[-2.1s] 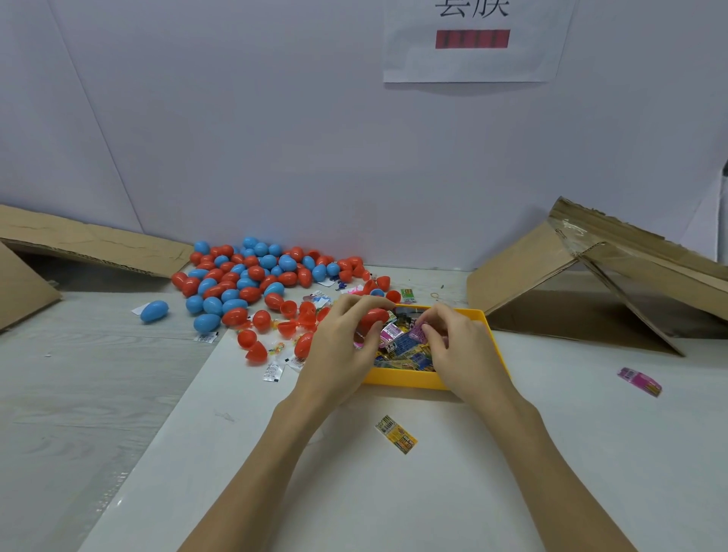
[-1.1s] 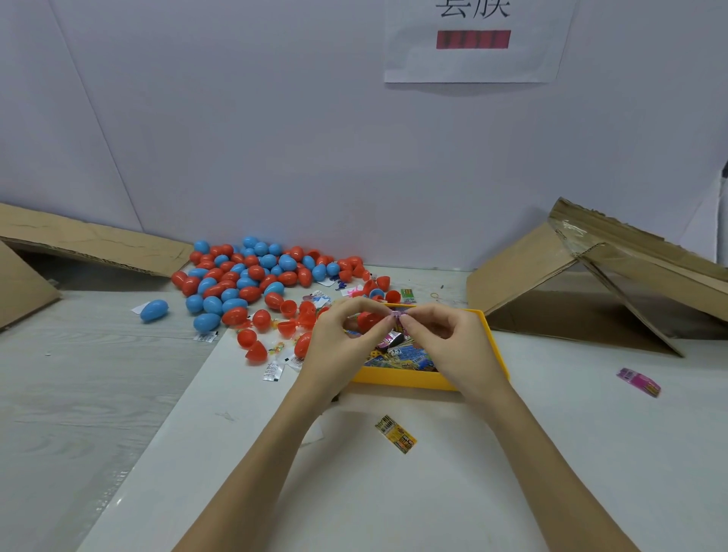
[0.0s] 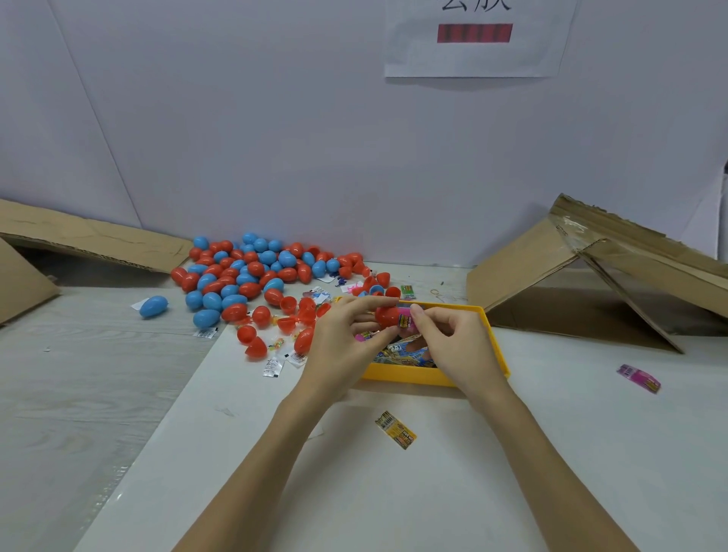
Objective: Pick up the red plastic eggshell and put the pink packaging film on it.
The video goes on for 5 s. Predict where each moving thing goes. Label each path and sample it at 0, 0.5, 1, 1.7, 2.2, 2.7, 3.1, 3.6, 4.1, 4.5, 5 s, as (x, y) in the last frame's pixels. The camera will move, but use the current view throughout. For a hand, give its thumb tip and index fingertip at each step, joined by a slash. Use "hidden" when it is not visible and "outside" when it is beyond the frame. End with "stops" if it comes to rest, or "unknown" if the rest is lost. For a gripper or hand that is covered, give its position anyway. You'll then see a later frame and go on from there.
red plastic egg: (389, 316) (389, 309) (390, 309) (393, 304) (390, 302) (395, 314) (398, 319) (393, 315) (388, 319) (402, 318) (398, 320)
pink packaging film: (406, 319) (406, 302) (403, 301) (402, 315) (397, 313) (399, 318) stops
left hand: (399, 326)/(395, 297) (393, 313)/(380, 276) (394, 314)/(386, 276) (392, 312)/(397, 277) (388, 304)/(395, 277) (385, 305)/(399, 286) (385, 305)/(399, 290) (399, 325)/(403, 298) (395, 329)/(390, 302) (392, 331)/(397, 303) (388, 334)/(401, 295)
right hand: (414, 306)/(402, 322) (403, 309)/(403, 300) (405, 308)/(404, 299) (407, 304)/(395, 304) (401, 300)/(384, 308) (400, 303)/(380, 318) (402, 302)/(384, 313) (404, 311)/(392, 311) (392, 314)/(388, 301) (386, 319)/(390, 301) (384, 325)/(388, 301)

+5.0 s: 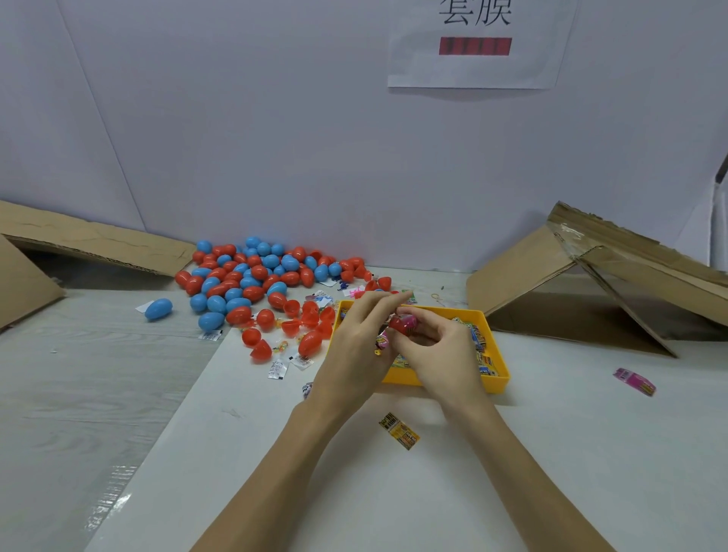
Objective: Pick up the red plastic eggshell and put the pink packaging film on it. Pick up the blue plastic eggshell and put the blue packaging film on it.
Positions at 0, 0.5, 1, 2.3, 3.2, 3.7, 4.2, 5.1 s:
blue plastic egg: (276, 290) (276, 290) (276, 290) hidden (384, 328) (378, 315) (376, 324) (374, 326)
left hand: (391, 337)/(405, 299) (399, 337)/(405, 307) (400, 335)/(411, 296) (287, 288)/(285, 296) (390, 343)/(382, 305) (382, 323)/(377, 302) (379, 332)/(381, 310) (375, 333)/(382, 313)
right hand: (388, 329)/(392, 305) (392, 327)/(394, 312) (403, 313)/(399, 315) (430, 306)/(413, 310) (401, 313)/(391, 312) (419, 317)/(408, 308) (407, 347)/(418, 346) (417, 331)/(420, 329)

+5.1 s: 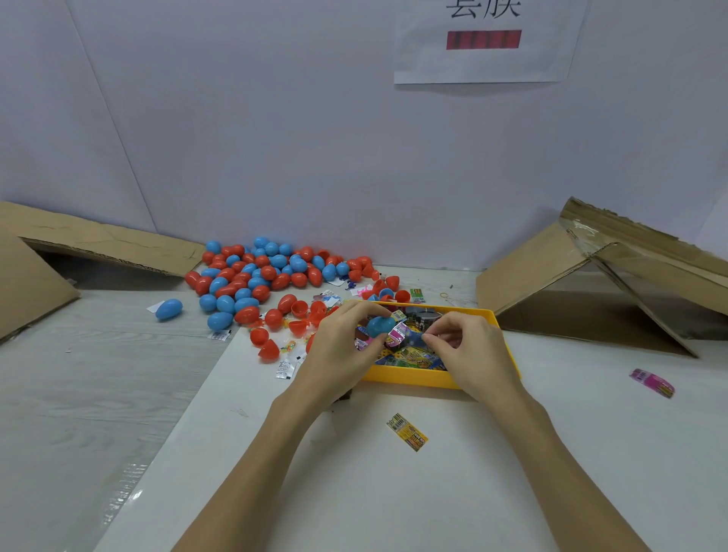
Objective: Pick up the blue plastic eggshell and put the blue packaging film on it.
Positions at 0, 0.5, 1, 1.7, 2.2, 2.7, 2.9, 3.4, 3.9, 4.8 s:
blue plastic egg: (381, 326) (387, 324) (395, 328) (397, 322) (394, 315) (396, 318) (398, 318) (396, 320) (397, 312) (402, 313)
blue packaging film: (417, 339) (425, 331) (415, 319) (419, 316) (408, 311) (409, 309) (409, 310) (411, 308) (409, 312) (406, 316)
left hand: (383, 333)/(389, 312) (390, 327)/(393, 309) (392, 329)/(395, 313) (394, 322)/(396, 307) (394, 320)/(387, 297) (396, 321)/(393, 304) (396, 322)/(393, 303) (396, 323)/(394, 304) (407, 328)/(398, 288) (389, 308)/(400, 287)
right hand: (425, 331)/(428, 328) (432, 318)/(432, 326) (424, 319)/(424, 315) (428, 305)/(422, 307) (412, 318)/(413, 303) (413, 312)/(412, 301) (415, 310)/(414, 300) (413, 309)/(413, 301) (412, 306)/(406, 303) (411, 300)/(391, 303)

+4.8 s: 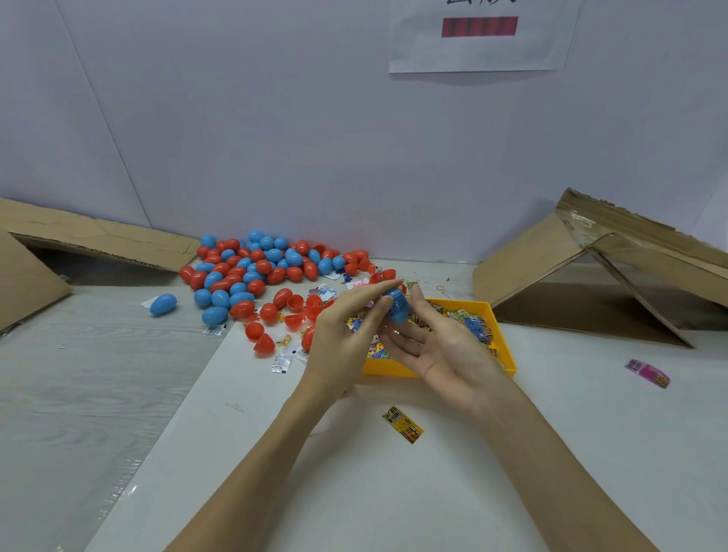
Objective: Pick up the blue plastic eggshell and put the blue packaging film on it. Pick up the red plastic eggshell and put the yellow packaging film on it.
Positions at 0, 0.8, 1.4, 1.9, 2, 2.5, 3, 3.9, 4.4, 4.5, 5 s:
blue plastic egg: (397, 306) (394, 306) (394, 307) (393, 308) (394, 310) (599, 223) hidden hidden hidden hidden hidden
blue packaging film: (402, 308) (396, 305) (396, 304) (397, 308) (397, 310) (599, 225) hidden hidden hidden hidden hidden
red plastic egg: (282, 298) (282, 298) (282, 298) (282, 298) (282, 298) (282, 298) (282, 298) (353, 282) (400, 301) (399, 300) (406, 304)
left hand: (384, 301)/(395, 279) (400, 312)/(395, 285) (391, 311)/(389, 286) (389, 316)/(394, 289) (384, 317)/(395, 289) (365, 309)/(374, 297) (382, 328)/(345, 290) (363, 288)/(366, 272) (410, 314)/(398, 284) (408, 314)/(396, 283) (407, 311)/(406, 287)
right hand: (406, 292)/(386, 296) (402, 309)/(401, 293) (406, 310)/(401, 290) (406, 311)/(403, 294) (403, 314)/(402, 296) (536, 218)/(523, 218) (436, 294)/(415, 298) (430, 299)/(410, 303) (414, 310)/(402, 286) (411, 306)/(403, 284) (424, 292)/(406, 299)

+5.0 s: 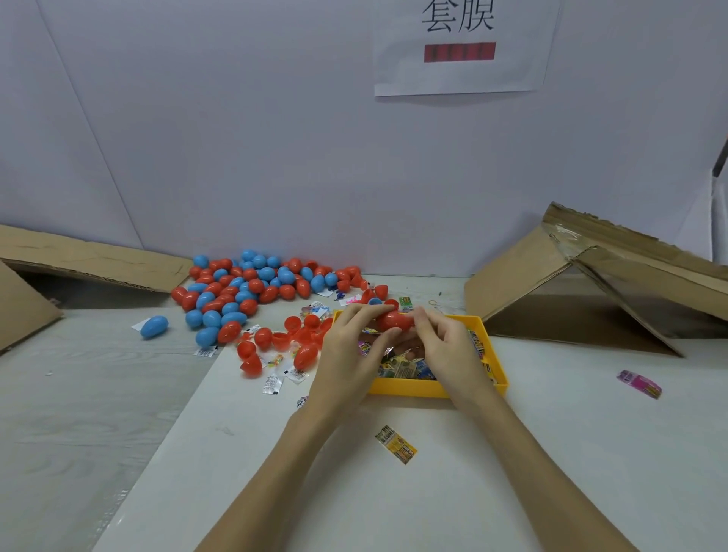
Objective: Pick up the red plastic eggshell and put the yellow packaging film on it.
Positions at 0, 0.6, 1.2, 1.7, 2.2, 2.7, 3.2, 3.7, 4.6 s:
red plastic egg: (395, 322) (394, 322) (385, 323) (370, 320) (372, 324) (373, 327) (374, 327) (376, 330) (384, 323)
left hand: (397, 328)/(396, 304) (393, 327)/(393, 307) (387, 329)/(386, 308) (373, 322)/(374, 305) (378, 324)/(374, 308) (380, 326)/(378, 311) (381, 326)/(379, 311) (387, 330)/(395, 315) (391, 330)/(383, 308)
right hand: (414, 309)/(396, 316) (407, 318)/(401, 313) (409, 318)/(404, 313) (438, 337)/(441, 319) (452, 327)/(445, 307) (402, 340)/(404, 354) (417, 320)/(412, 321) (416, 327)/(416, 313) (420, 316)/(417, 323)

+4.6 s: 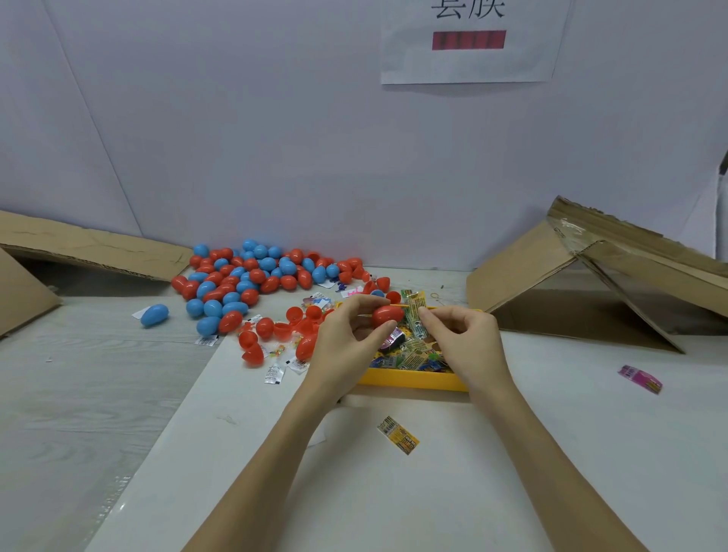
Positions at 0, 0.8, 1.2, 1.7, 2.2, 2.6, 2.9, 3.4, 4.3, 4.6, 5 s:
red plastic egg: (389, 314) (399, 325) (406, 328) (392, 321) (395, 317) (394, 315) (391, 314) (392, 310) (391, 309) stops
yellow packaging film: (414, 313) (415, 326) (421, 330) (412, 321) (409, 313) (407, 309) stops
left hand: (395, 322)/(386, 300) (407, 325)/(405, 313) (411, 330)/(410, 315) (401, 327)/(397, 304) (398, 322)/(393, 301) (396, 321)/(392, 298) (393, 323)/(391, 299) (393, 317)/(393, 294) (392, 315)/(390, 293) (390, 316)/(393, 292) (401, 318)/(393, 281)
right hand: (424, 308)/(421, 315) (415, 321)/(408, 319) (417, 320)/(414, 317) (420, 310)/(413, 319) (415, 318)/(413, 309) (413, 316)/(413, 299) (410, 321)/(407, 304) (405, 321)/(404, 300) (408, 311)/(409, 299) (405, 313)/(408, 298) (405, 313)/(403, 302)

